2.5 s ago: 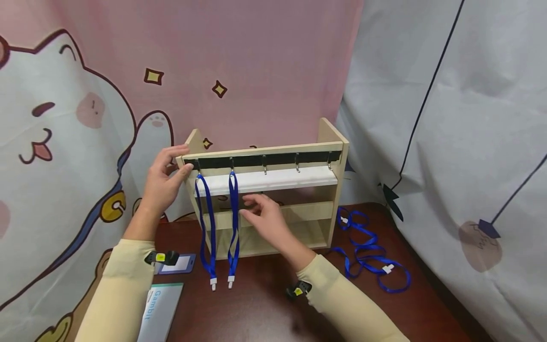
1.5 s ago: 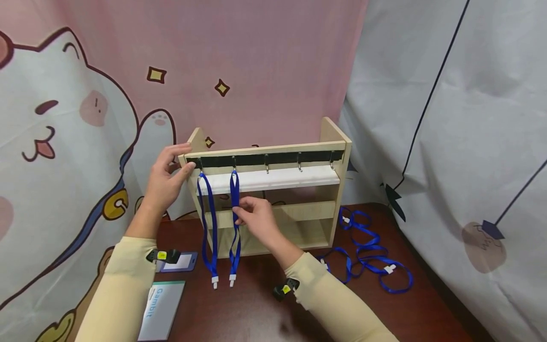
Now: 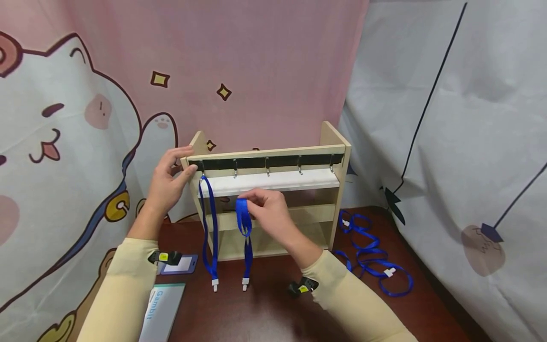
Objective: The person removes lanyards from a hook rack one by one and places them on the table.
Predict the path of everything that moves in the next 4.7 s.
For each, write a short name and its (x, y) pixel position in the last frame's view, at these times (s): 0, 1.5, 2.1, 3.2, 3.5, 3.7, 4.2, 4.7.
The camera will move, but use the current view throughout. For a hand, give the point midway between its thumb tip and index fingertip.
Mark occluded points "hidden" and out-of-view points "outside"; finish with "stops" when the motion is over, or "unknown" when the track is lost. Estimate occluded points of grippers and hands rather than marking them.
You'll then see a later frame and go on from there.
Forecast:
blue lanyard with white clip: (246, 233) (287, 216) (284, 228) (286, 248) (287, 254) (288, 259) (287, 264) (285, 272)
right hand: (246, 201) (291, 189) (287, 200) (288, 224) (287, 230) (287, 236) (284, 247) (288, 262)

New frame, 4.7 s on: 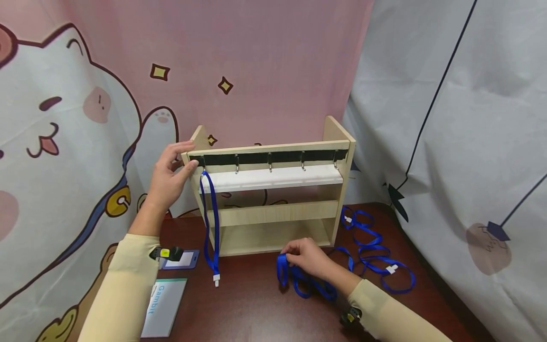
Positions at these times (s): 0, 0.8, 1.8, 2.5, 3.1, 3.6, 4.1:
blue lanyard with white clip: (289, 274) (283, 282) (270, 296) stops
right hand: (290, 259) (286, 269) (279, 265) (242, 228) (217, 213) (207, 212) (207, 211)

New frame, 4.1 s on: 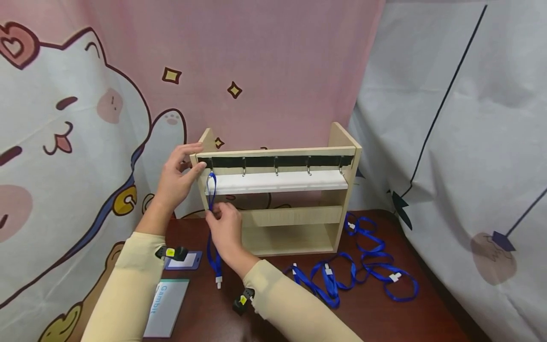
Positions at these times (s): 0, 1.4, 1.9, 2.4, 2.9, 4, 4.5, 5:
blue lanyard with white clip: (213, 226) (217, 231) (234, 225) (252, 226) (262, 234) (245, 267) (247, 278) (248, 280)
right hand: (213, 212) (218, 200) (236, 194) (255, 197) (262, 204) (244, 235) (252, 247) (255, 258)

